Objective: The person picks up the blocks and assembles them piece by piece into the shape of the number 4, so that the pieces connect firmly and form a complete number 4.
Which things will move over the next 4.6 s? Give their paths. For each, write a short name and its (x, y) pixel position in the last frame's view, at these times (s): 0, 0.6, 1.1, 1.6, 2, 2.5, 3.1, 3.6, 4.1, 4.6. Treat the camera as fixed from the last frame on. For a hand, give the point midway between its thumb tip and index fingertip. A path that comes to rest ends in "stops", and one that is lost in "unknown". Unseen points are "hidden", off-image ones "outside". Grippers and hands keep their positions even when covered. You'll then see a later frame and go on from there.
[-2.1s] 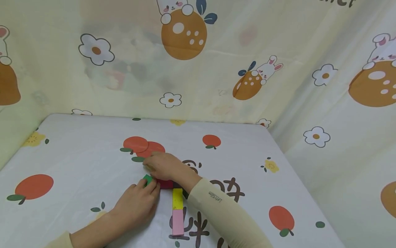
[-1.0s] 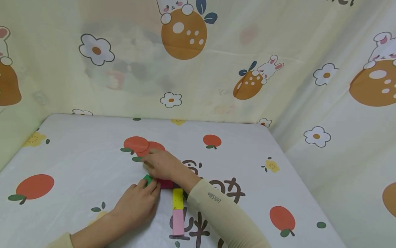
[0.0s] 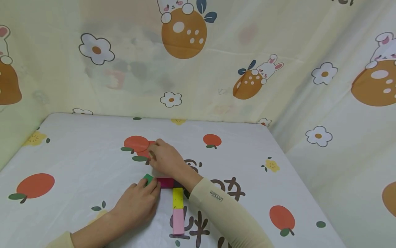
plain wooden rectangular block: (152, 155) (155, 155) (156, 164) (157, 168) (158, 170) (155, 169) (154, 169) stops
right hand: (158, 154) (162, 156) (163, 159) (164, 158) (168, 156) (167, 157) (166, 157) (165, 161) (166, 162) (162, 170)

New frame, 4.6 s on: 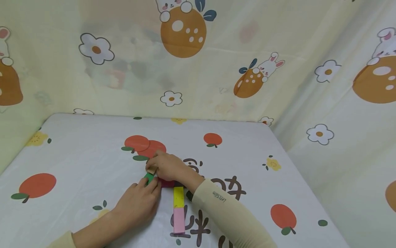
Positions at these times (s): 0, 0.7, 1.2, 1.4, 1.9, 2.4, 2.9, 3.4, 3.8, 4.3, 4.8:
small bright green cube: hidden hidden (165, 163) (165, 163) (165, 161) (166, 153) (166, 151) (165, 149) (164, 150) stops
right hand: (162, 168) (162, 170) (167, 159) (169, 160) (172, 158) (171, 151) (170, 151) (170, 149) (171, 150) stops

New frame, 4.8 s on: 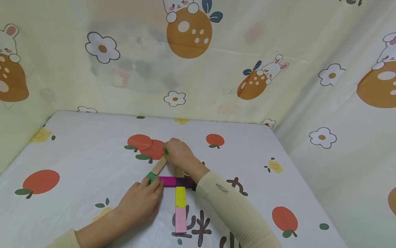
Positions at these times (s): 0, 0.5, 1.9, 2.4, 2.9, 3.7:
right hand: (173, 152) (174, 151) (173, 154) (173, 153) (176, 151) (186, 152)

